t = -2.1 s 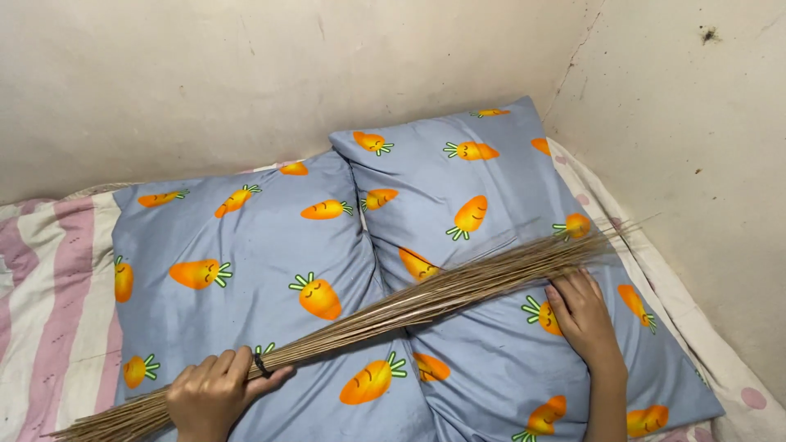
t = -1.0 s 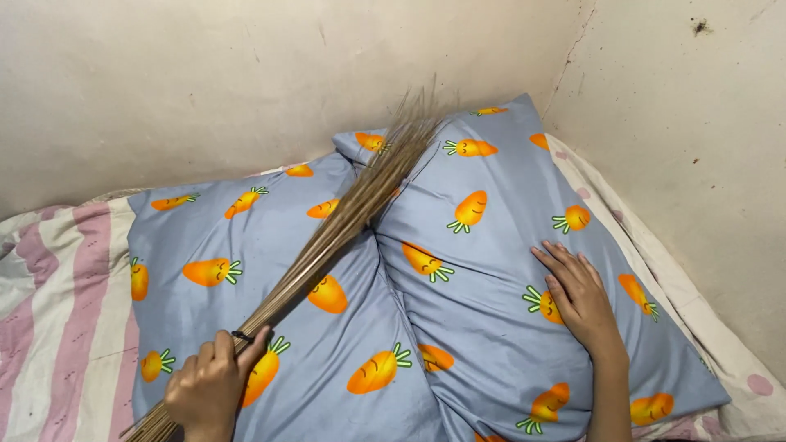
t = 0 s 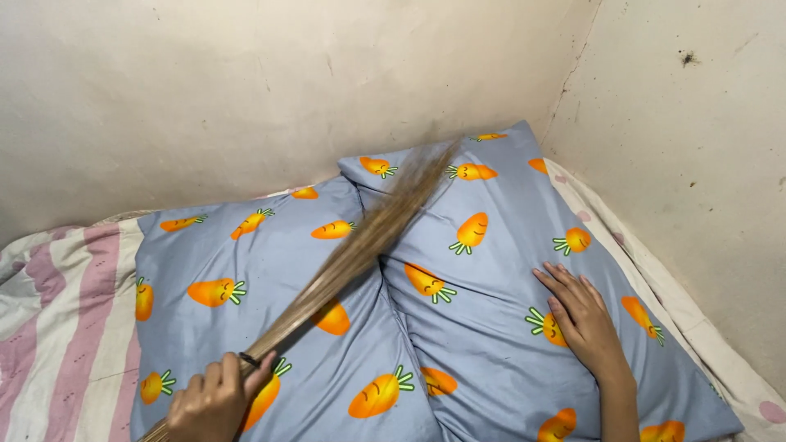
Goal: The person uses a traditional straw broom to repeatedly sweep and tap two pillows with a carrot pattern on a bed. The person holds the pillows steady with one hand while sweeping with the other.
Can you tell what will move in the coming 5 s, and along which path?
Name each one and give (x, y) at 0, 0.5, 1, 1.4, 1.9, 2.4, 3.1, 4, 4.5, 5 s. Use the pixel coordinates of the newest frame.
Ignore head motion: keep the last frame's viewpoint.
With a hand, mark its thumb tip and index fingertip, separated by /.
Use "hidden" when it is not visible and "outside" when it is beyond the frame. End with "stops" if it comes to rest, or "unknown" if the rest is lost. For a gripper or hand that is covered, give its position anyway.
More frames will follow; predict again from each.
straw broom: (303, 307) (318, 317) (319, 322) (304, 310) (314, 318) (323, 316) (336, 331) (327, 334) (303, 311) (304, 315)
left hand: (281, 350)/(234, 386) (289, 357)/(241, 391) (295, 366)/(242, 395) (283, 363)/(231, 393) (288, 362)/(237, 394) (301, 367)/(245, 394) (289, 370)/(239, 401) (284, 375)/(231, 402) (276, 359)/(228, 396) (283, 361)/(235, 397)

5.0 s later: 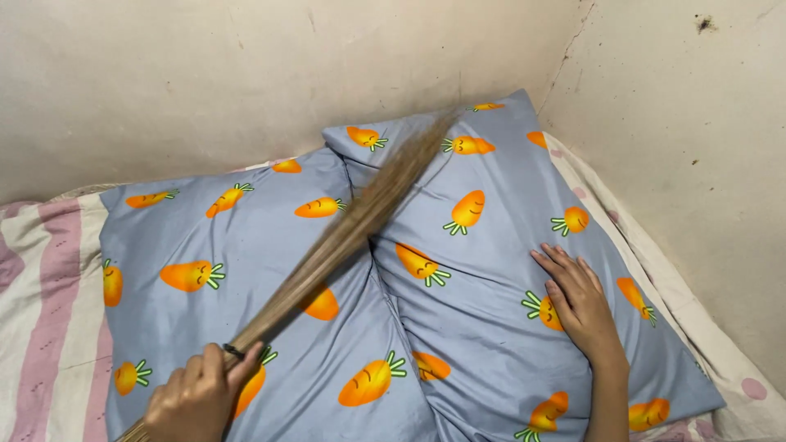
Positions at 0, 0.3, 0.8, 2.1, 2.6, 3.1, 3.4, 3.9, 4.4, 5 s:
straw broom: (291, 293) (316, 304) (299, 292) (292, 294) (284, 286) (307, 295) (285, 291) (319, 310) (329, 309) (355, 340)
left hand: (270, 342)/(219, 380) (269, 350)/(216, 382) (267, 340)/(218, 375) (253, 347)/(205, 378) (259, 342)/(211, 380) (272, 342)/(225, 378) (260, 341)/(208, 383) (278, 356)/(224, 387) (286, 355)/(235, 385) (305, 372)/(252, 389)
right hand: (550, 282)/(534, 254) (549, 282)/(534, 256) (539, 278)/(529, 243) (522, 224)/(515, 193) (523, 225)/(517, 194) (523, 225)/(517, 193) (523, 225)/(518, 193) stops

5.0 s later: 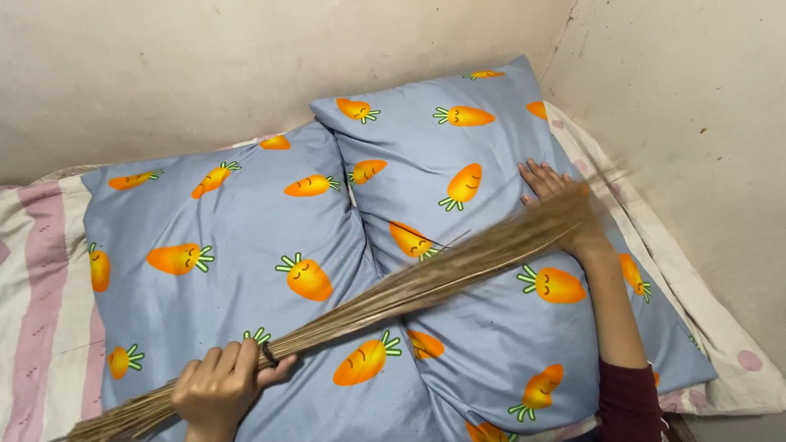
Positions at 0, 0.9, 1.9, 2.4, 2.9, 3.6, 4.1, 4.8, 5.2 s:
straw broom: (346, 319) (319, 306) (302, 281) (267, 266) (281, 276) (312, 312) (288, 287) (316, 293) (285, 279)
left hand: (296, 353)/(242, 370) (264, 347)/(209, 371) (251, 332)/(208, 361) (247, 323)/(198, 362) (250, 323)/(204, 359) (251, 345)/(201, 370) (226, 334)/(181, 372) (270, 340)/(222, 365) (249, 327)/(202, 365)

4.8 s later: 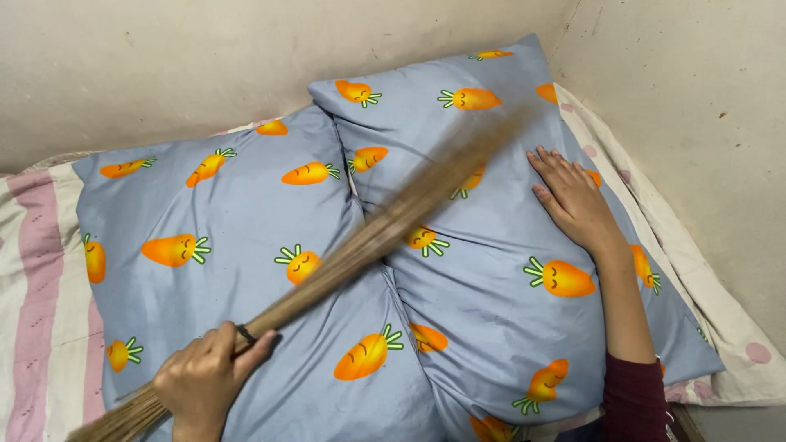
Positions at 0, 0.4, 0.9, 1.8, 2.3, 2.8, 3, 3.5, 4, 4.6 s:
straw broom: (319, 284) (288, 270) (310, 279) (286, 264) (301, 275) (308, 277) (317, 314) (322, 317) (344, 327) (252, 245)
left hand: (273, 331)/(225, 356) (251, 318)/(205, 355) (267, 330)/(219, 360) (248, 317)/(199, 352) (271, 327)/(212, 359) (271, 327)/(219, 356) (259, 344)/(200, 365) (261, 349)/(201, 364) (283, 356)/(225, 359) (225, 304)/(177, 342)

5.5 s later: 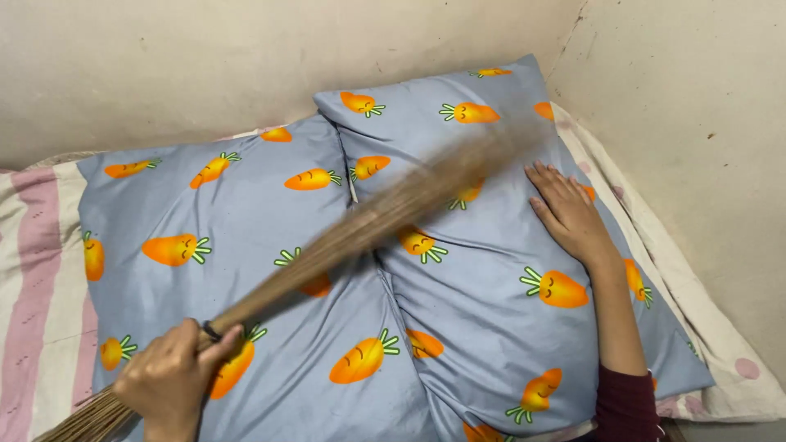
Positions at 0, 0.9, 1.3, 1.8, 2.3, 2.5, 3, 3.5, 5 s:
straw broom: (295, 274) (301, 276) (322, 300) (299, 283) (277, 266) (278, 263) (284, 267) (303, 275) (299, 268)
left hand: (242, 321)/(193, 354) (247, 322)/(192, 353) (265, 332)/(206, 357) (246, 323)/(192, 358) (236, 313)/(189, 353) (244, 315)/(195, 352) (246, 315)/(197, 353) (257, 319)/(208, 356) (248, 316)/(198, 352)
right hand: (532, 200)/(526, 169) (533, 201)/(524, 168) (534, 202)/(525, 169) (530, 201)/(525, 172) (532, 201)/(526, 170) (531, 201)/(525, 169) (531, 201)/(526, 169) (532, 201)/(526, 170) outside

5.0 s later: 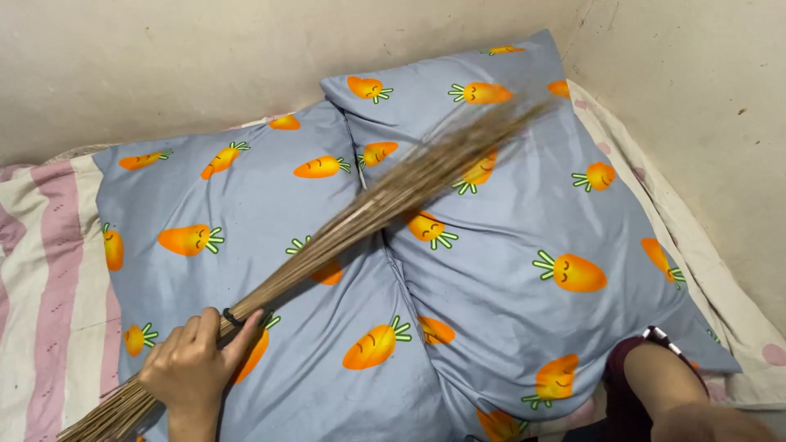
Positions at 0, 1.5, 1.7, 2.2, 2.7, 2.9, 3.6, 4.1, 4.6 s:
straw broom: (308, 258) (284, 257) (317, 272) (291, 258) (271, 254) (316, 268) (272, 254) (257, 242) (269, 247)
left hand: (259, 306)/(212, 341) (258, 308)/(213, 338) (265, 315)/(216, 342) (245, 309)/(194, 344) (240, 305)/(194, 344) (273, 316)/(225, 342) (239, 304)/(196, 343) (236, 301)/(188, 342) (243, 301)/(194, 344)
right hand: outside (528, 185)/(537, 149) stops

